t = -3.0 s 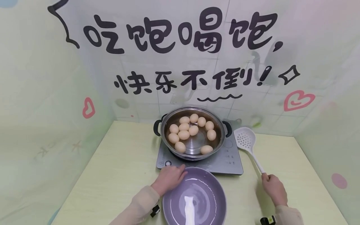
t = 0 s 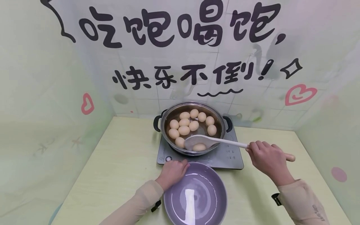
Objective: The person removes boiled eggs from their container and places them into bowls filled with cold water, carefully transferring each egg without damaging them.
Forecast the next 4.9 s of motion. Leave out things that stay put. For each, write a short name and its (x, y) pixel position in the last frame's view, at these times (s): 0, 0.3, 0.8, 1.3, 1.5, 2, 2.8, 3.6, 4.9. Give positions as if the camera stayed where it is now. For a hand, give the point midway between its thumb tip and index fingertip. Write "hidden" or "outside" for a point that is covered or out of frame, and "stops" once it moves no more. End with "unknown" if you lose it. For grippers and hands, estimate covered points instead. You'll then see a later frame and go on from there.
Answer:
white slotted spoon with wooden handle: (229, 142) (228, 143) (227, 144) (229, 144) (231, 147) (242, 158) (247, 189) (242, 197) (239, 191)
brown egg: (199, 148) (198, 147) (195, 146) (195, 142) (197, 143) (204, 150) (205, 179) (200, 197) (199, 215)
right hand: (246, 148) (245, 149) (244, 150) (245, 152) (250, 156) (264, 172) (269, 207) (259, 210) (256, 197)

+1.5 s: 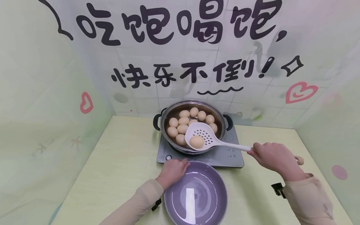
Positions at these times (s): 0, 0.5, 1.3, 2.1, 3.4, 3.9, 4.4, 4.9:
white slotted spoon with wooden handle: (232, 146) (242, 157) (247, 188) (243, 196) (240, 190) (238, 184) (230, 160) (222, 136)
brown egg: (197, 142) (204, 149) (205, 178) (201, 195) (199, 214) stops
right hand: (250, 155) (265, 171) (270, 206) (260, 209) (256, 196) (256, 188) (246, 173) (235, 147)

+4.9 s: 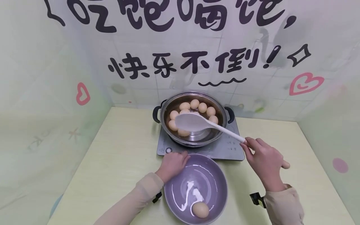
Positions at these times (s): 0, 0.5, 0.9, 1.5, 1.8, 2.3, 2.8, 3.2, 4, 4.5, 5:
white slotted spoon with wooden handle: (224, 131) (222, 129) (220, 132) (220, 139) (220, 139) (220, 140) (219, 141) (219, 141) (234, 153) (249, 174) (251, 181)
brown egg: (183, 132) (183, 132) (183, 133) (184, 138) (186, 138) (186, 137) (184, 135) (184, 134) (196, 144) (206, 169) (209, 184)
right hand: (238, 142) (232, 138) (230, 141) (230, 148) (230, 148) (232, 149) (231, 153) (232, 154) (255, 170) (266, 188) (266, 191)

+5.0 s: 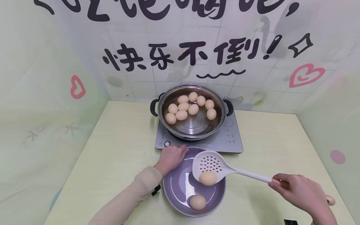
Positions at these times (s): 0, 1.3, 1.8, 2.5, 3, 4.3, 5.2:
white slotted spoon with wooden handle: (249, 174) (246, 169) (244, 121) (242, 118) (243, 125) (224, 131) (218, 133)
brown egg: (208, 178) (198, 192) stops
brown egg: (211, 114) (211, 114) (211, 114) (211, 117) (210, 128) (188, 132) (184, 129)
right hand: (264, 184) (261, 178) (259, 138) (252, 124) (254, 132) (235, 141) (232, 144)

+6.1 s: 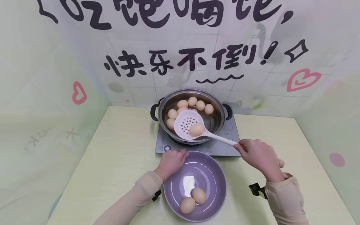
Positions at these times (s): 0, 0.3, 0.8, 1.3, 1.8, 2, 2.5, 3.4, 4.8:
white slotted spoon with wooden handle: (220, 138) (225, 140) (235, 148) (244, 170) (246, 178) (246, 178) (246, 178) (245, 160) (208, 133)
brown egg: (196, 129) (200, 132) (208, 138) (214, 160) (216, 169) (216, 172) (195, 187) (182, 172) (182, 172)
right hand: (233, 150) (239, 153) (250, 162) (258, 181) (258, 187) (257, 187) (258, 187) (260, 171) (218, 144)

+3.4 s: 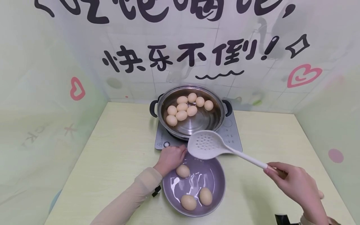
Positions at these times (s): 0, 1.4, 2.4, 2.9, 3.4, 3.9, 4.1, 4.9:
white slotted spoon with wooden handle: (245, 156) (208, 130) (209, 134) (213, 135) (213, 136) (216, 137) (220, 139) (241, 158)
brown egg: (172, 121) (173, 125) (178, 129) (181, 128) (184, 129) (187, 128) (189, 129) (204, 145)
right hand: (259, 167) (217, 141) (220, 146) (223, 146) (225, 148) (228, 149) (231, 150) (253, 171)

